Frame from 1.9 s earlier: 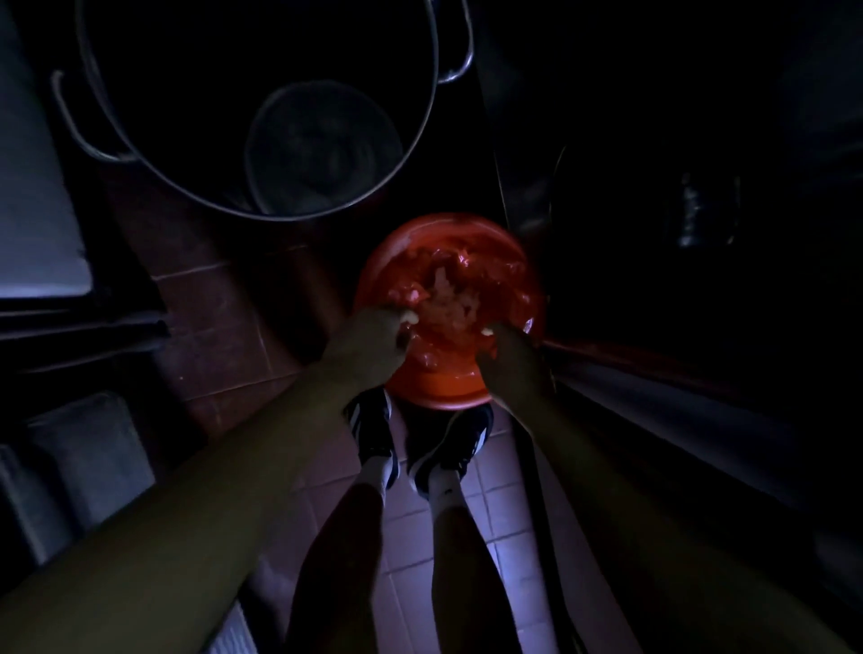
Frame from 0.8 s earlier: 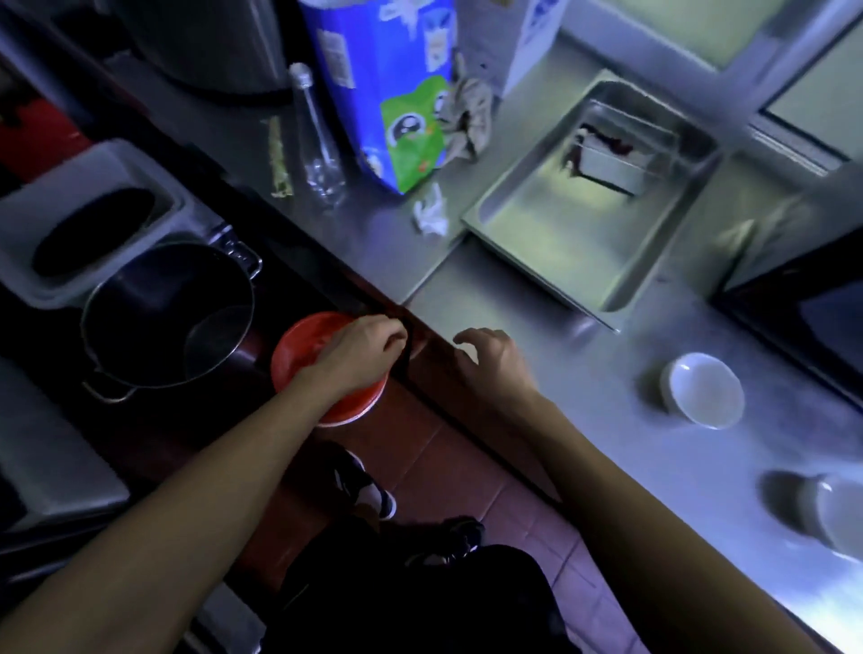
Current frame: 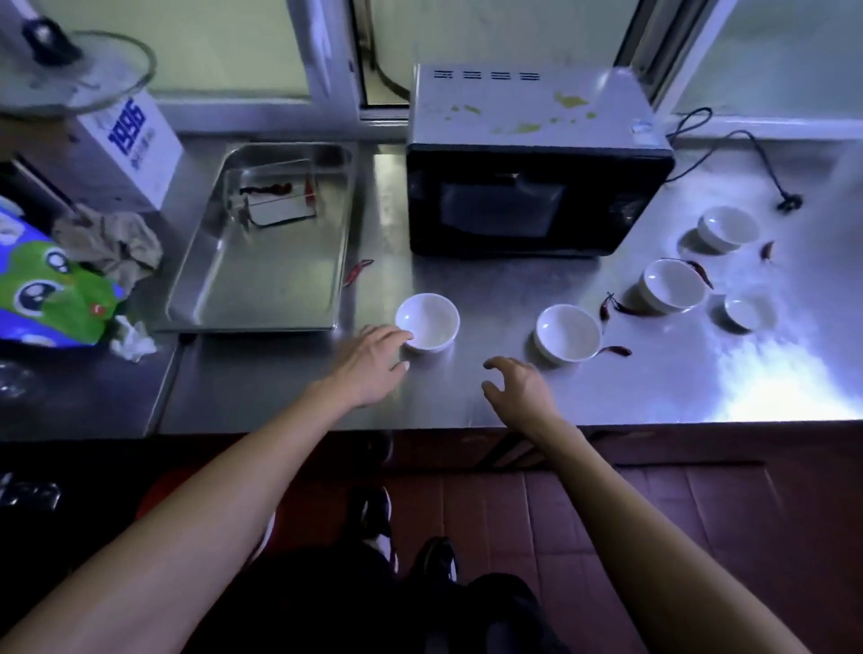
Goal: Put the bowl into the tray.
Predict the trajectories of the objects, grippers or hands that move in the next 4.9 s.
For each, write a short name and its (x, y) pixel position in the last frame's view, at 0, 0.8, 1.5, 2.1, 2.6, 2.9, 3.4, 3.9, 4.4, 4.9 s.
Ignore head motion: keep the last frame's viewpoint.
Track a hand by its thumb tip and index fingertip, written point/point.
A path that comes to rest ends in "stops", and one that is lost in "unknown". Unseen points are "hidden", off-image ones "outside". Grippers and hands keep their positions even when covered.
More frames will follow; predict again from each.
white bowl: (427, 322) (441, 323) (447, 296) (312, 241) (245, 269) (250, 258) (250, 226) (252, 213) stops
white bowl: (568, 334) (569, 336) (547, 317) (391, 250) (299, 252) (301, 251) (303, 221) (302, 210) stops
left hand: (406, 362)/(408, 332) (449, 351)/(459, 298) (468, 319)/(464, 265) (335, 261)/(317, 205) (257, 290)/(253, 238) (259, 276)/(257, 233) (263, 238)/(265, 206) (267, 225)/(267, 208) (297, 222)/(305, 215) (443, 277)/(448, 274)
right hand: (485, 385)/(487, 368) (536, 354)/(555, 317) (524, 322)/(544, 281) (368, 266)/(378, 215) (272, 265)/(281, 222) (273, 264)/(283, 228) (272, 231)/(285, 203) (272, 221)/(289, 196) (327, 232)/(335, 225) (492, 304)/(507, 289)

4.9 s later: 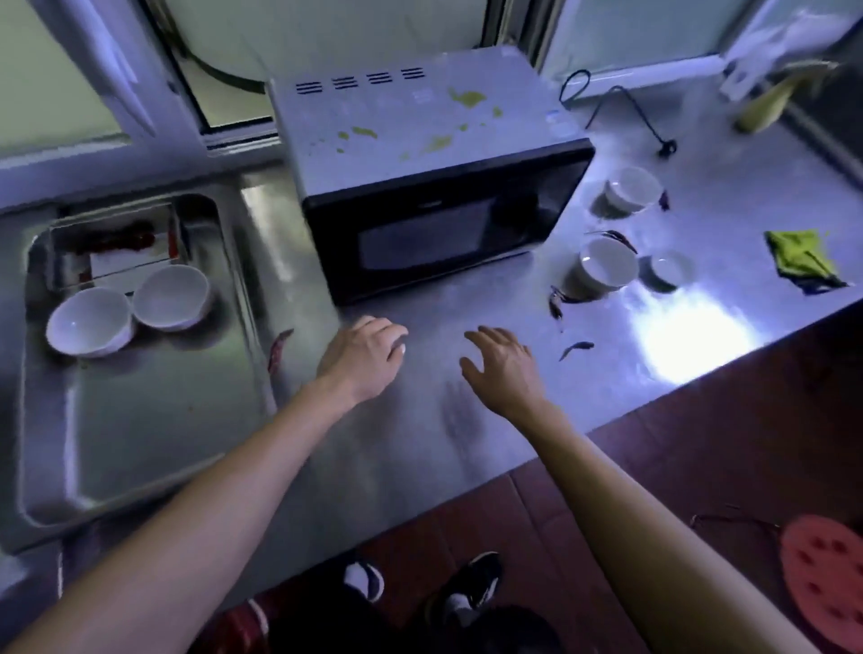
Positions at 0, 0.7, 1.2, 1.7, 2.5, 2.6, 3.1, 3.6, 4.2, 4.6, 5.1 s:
white bowl: (607, 264) (607, 264) (607, 264) (611, 266) (597, 260) (594, 260) (584, 278) (508, 372) (374, 507) (269, 490) (184, 454)
white bowl: (631, 190) (631, 190) (631, 190) (631, 190) (631, 190) (628, 188) (629, 216) (570, 309) (442, 417) (337, 391) (257, 369)
left hand: (401, 347)/(402, 336) (652, 365)/(648, 341) (646, 292)/(640, 259) (639, 286)/(630, 243) (642, 263)/(613, 225) (640, 263)/(612, 225) (635, 280)/(603, 239) (572, 379)/(527, 331) (448, 509)/(375, 474) (333, 484)/(255, 450) (237, 443)/(164, 405)
right hand: (464, 359)/(471, 332) (725, 407)/(724, 386) (713, 312)/(713, 295) (687, 257)/(686, 236) (626, 211)/(618, 166) (623, 211)/(615, 167) (630, 239)/(618, 195) (580, 347)/(548, 289) (463, 464)/(403, 410) (355, 437)/(300, 381) (270, 414)/(216, 357)

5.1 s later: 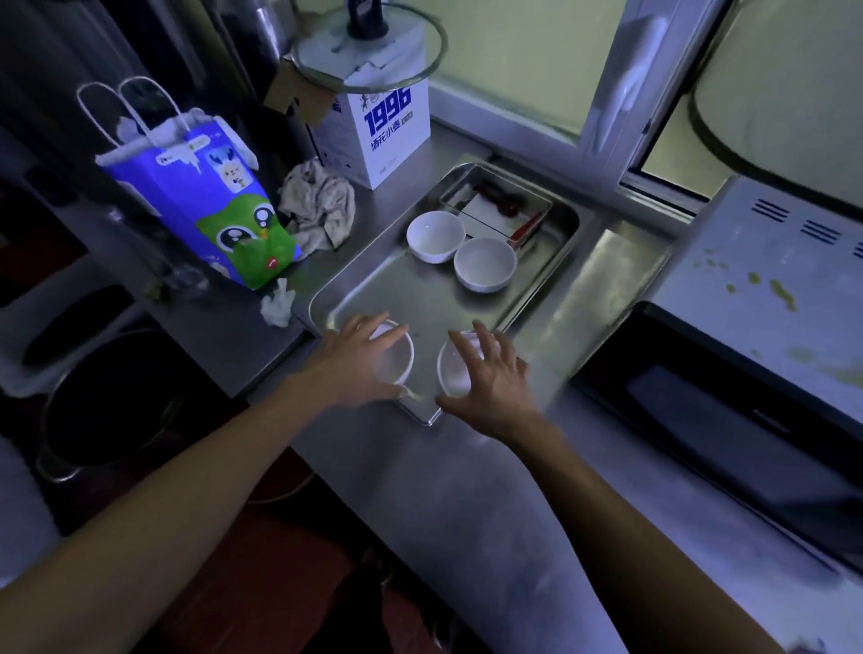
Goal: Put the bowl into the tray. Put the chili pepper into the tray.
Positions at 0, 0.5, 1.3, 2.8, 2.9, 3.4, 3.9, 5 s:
white bowl: (383, 355) (383, 305) (403, 276) stops
white bowl: (467, 364) (435, 324) (450, 305) stops
red chili pepper: (500, 361) (500, 361) hidden hidden hidden (634, 604) (656, 617) (446, 201)
red chili pepper: outside outside outside outside outside outside outside (475, 253)
left hand: (405, 392)/(403, 324) (390, 332)/(404, 293) (407, 304)/(426, 269) (524, 385)/(532, 391) (537, 418)/(542, 423) (628, 599)/(628, 599) (638, 596)/(654, 615) (442, 205)/(450, 207)
right hand: (439, 399)/(455, 330) (403, 344)/(426, 296) (411, 310)/(443, 280) (579, 537)/(595, 521) (591, 558)/(606, 542) outside outside (481, 269)/(482, 260)

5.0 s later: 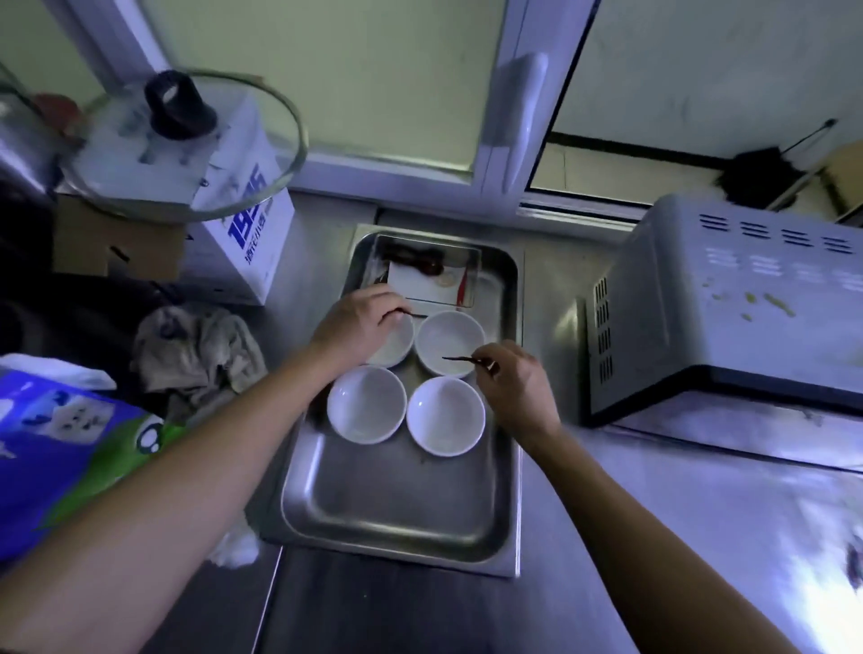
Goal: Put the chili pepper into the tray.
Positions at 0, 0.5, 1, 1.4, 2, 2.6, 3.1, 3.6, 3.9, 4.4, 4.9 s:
red chili pepper: (406, 312) (417, 275) (404, 275) (397, 275) (407, 289) hidden hidden hidden hidden hidden hidden
red chili pepper: (472, 360) (485, 325) (420, 264) (405, 271) (421, 280) hidden hidden hidden hidden hidden hidden
red chili pepper: (854, 564) (854, 564) (854, 564) (854, 564) (854, 564) (854, 564) (854, 564) (854, 564) (855, 556) (835, 551) (841, 580)
left hand: (396, 314)/(404, 311) (416, 281)/(425, 279) (396, 295)/(406, 295) (388, 300)/(398, 297) (482, 343)/(477, 345) (792, 592)/(787, 573) outside outside outside outside outside
right hand: (481, 371)/(476, 360) (497, 342)/(492, 331) (431, 277)/(426, 271) (421, 281)/(415, 276) (532, 388)/(531, 374) outside outside outside outside outside outside

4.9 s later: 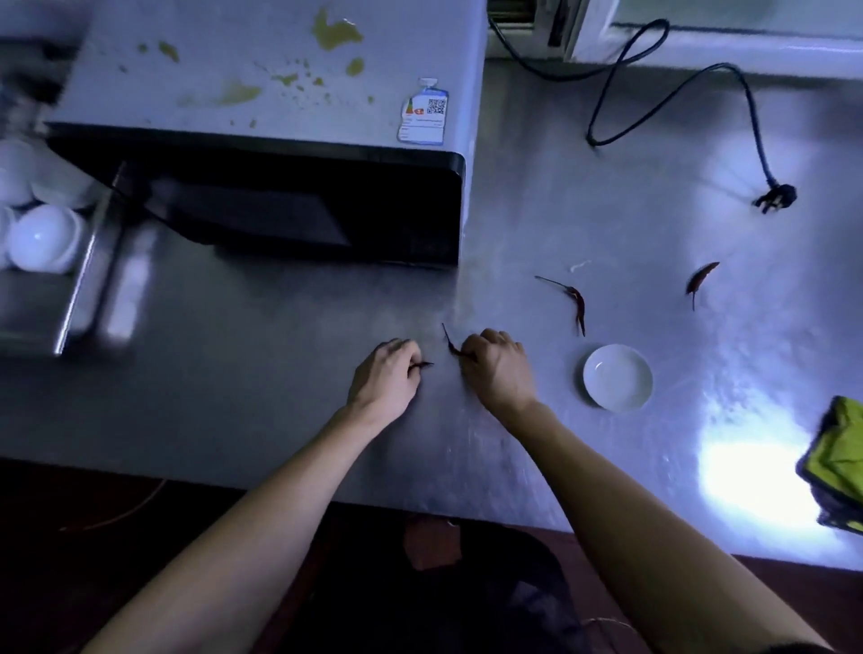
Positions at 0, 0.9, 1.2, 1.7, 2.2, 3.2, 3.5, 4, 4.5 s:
red chili pepper: (421, 364) (128, 469) (31, 493) outside outside (45, 132) (35, 133) (25, 132) (25, 132)
red chili pepper: (456, 351) (178, 440) (86, 452) (50, 355) (77, 260) (60, 142) (50, 113) (43, 121) (43, 121)
left hand: (412, 369)/(416, 364) (94, 497)/(95, 488) outside outside outside (3, 114)/(19, 108) outside/(6, 127) outside (30, 192)/(47, 186)
right hand: (473, 359)/(472, 360) (173, 451)/(170, 446) (73, 471)/(70, 464) (39, 366)/(37, 361) (62, 266)/(61, 261) (44, 145)/(41, 135) (36, 116)/(33, 108) (18, 121)/(23, 113) (63, 205)/(67, 193)

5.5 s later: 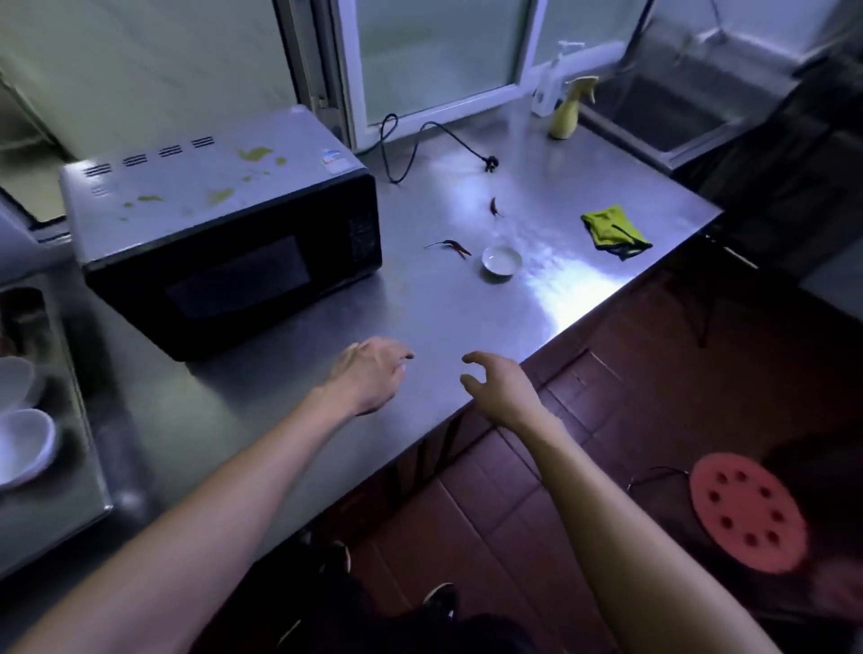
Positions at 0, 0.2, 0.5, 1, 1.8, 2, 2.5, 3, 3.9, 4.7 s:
red chili pepper: (456, 247) (456, 247) (456, 247) (456, 247) (468, 248) (468, 240) (459, 240) (414, 288) (226, 589) (37, 494)
red chili pepper: (494, 205) (494, 205) (494, 205) (494, 205) (494, 205) (497, 205) (469, 223) (416, 276) (230, 510) (121, 421)
left hand: (402, 359)/(411, 351) (446, 356)/(455, 350) (483, 330)/(491, 326) (471, 257)/(477, 257) (455, 249)/(460, 246) (460, 240)/(460, 241) (450, 245)/(455, 241) (405, 299)/(411, 292) (219, 618)/(214, 598) (21, 519)/(33, 503)
right hand: (465, 374)/(466, 357) (517, 377)/(516, 360) (550, 353)/(547, 339) (538, 280)/(536, 273) (526, 219)/(517, 219) (511, 208)/(514, 207) (477, 208)/(480, 210) (428, 262)/(425, 262) (241, 501)/(234, 504) (112, 415)/(107, 415)

